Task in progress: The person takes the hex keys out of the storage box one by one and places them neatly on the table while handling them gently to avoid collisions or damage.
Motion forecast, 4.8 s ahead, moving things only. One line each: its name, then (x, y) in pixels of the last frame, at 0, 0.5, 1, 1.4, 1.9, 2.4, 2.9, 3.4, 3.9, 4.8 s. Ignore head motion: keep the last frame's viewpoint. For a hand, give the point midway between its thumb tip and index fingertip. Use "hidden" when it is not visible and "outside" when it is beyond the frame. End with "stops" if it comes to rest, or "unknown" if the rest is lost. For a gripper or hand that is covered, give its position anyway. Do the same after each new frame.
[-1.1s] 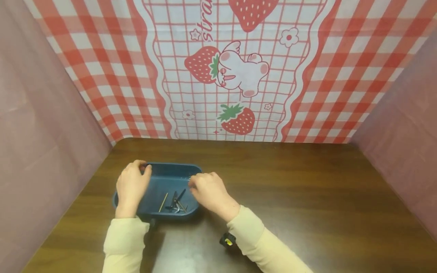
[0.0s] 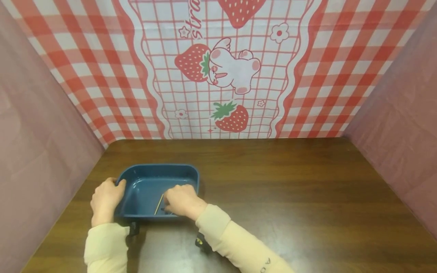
black hex key: hidden hidden hidden hidden (169, 189) (173, 184) (184, 174) (207, 167) (221, 171) (225, 178)
right hand: (172, 207) (176, 199) (178, 200) (178, 199) (179, 195) (181, 188) (189, 174) (211, 166) (226, 171) (230, 178)

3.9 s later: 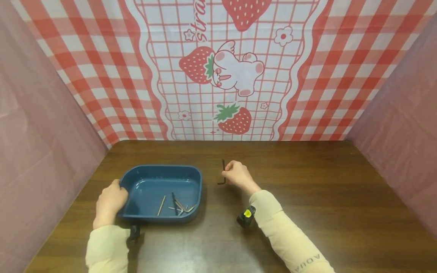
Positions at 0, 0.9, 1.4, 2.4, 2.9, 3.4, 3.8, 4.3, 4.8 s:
black hex key: (224, 173) (227, 180) stops
right hand: (229, 172) (232, 180) (231, 182) (233, 183) (225, 175) (205, 174) (189, 181) (184, 198) (180, 203)

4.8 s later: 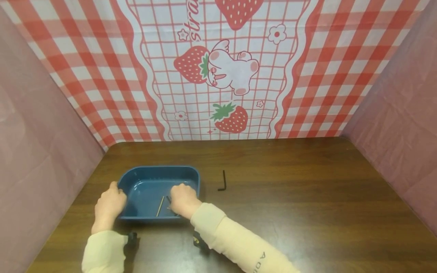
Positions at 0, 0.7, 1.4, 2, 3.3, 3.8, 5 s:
black hex key: (171, 203) (171, 203) (171, 203) (171, 200) (180, 186) (186, 179) (221, 176)
right hand: (178, 204) (179, 204) (179, 203) (180, 201) (184, 186) (191, 178) (225, 176)

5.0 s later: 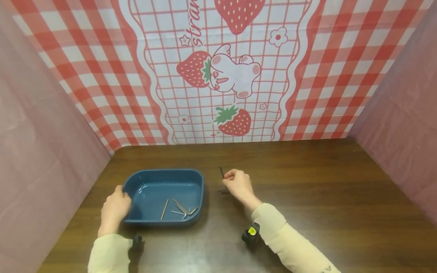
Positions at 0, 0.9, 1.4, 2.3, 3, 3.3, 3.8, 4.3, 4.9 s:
black hex key: (224, 179) (233, 186) stops
right hand: (228, 179) (237, 184) (237, 184) (237, 184) (226, 178) (212, 176) (187, 184) (183, 203) (184, 205)

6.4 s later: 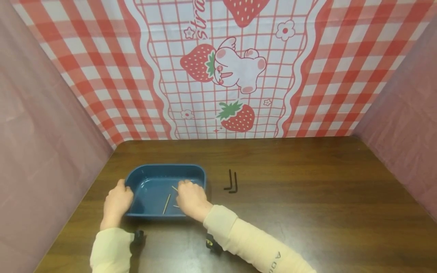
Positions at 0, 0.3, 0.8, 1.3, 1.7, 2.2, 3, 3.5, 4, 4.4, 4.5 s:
silver hex key: (179, 192) (179, 188) (179, 187) (179, 184) (181, 182) (188, 175) (225, 170) (240, 174) (242, 181) (242, 184) (242, 184)
right hand: (186, 192) (185, 190) (184, 187) (183, 182) (184, 179) (193, 172) (228, 165) (243, 170) (246, 176) (246, 180) (246, 181)

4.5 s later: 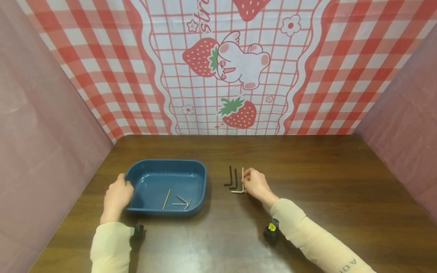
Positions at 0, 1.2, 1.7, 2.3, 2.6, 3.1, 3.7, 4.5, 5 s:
right hand: (246, 178) (245, 178) (245, 177) (245, 177) (245, 178) (245, 177) (244, 178) (221, 176) (199, 177)

